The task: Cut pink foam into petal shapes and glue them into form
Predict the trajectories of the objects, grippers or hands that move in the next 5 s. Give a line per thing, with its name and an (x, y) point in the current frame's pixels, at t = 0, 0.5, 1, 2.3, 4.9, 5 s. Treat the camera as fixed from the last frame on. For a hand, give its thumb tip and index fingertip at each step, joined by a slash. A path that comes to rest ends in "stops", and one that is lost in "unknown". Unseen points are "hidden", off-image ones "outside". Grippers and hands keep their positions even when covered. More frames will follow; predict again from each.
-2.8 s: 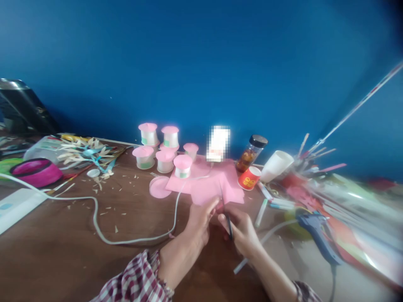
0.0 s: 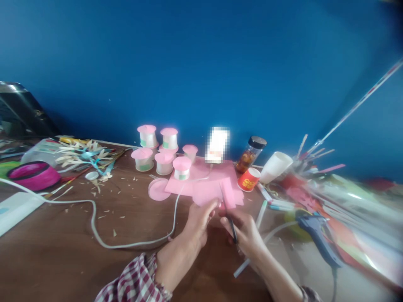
small pink foam offcut: (229, 192) (228, 192) (227, 192) (236, 198) (247, 219) (247, 219)
left hand: (220, 200)/(216, 201) (220, 199)/(218, 201) (219, 198)/(216, 198) (229, 205)/(225, 203) unknown
right hand: (221, 219)/(217, 215) (221, 218)/(217, 216) (221, 217)/(217, 216) (226, 211)/(224, 219) (220, 218)/(214, 220) (220, 218)/(214, 219)

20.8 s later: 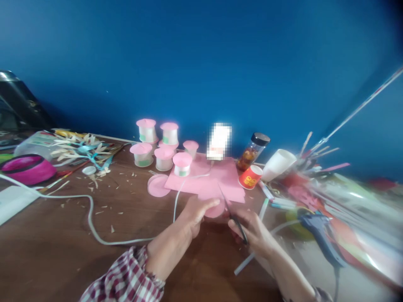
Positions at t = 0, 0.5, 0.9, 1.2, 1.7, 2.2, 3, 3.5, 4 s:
rounded pink foam piece: (212, 201) (212, 202) (212, 202) (212, 203) (213, 204) (214, 200) (217, 194) (214, 197) (214, 198)
right hand: (228, 218)/(230, 226) (228, 219)/(233, 228) (228, 219)/(235, 229) (228, 220)/(231, 227) (230, 220)/(230, 227) (228, 219)/(228, 227) (228, 211)/(225, 217) stops

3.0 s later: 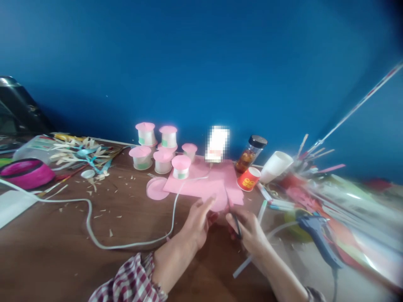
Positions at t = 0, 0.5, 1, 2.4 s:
left hand: (216, 194)/(217, 197) (223, 201)/(225, 203) (222, 201)/(222, 201) (222, 202)/(220, 201)

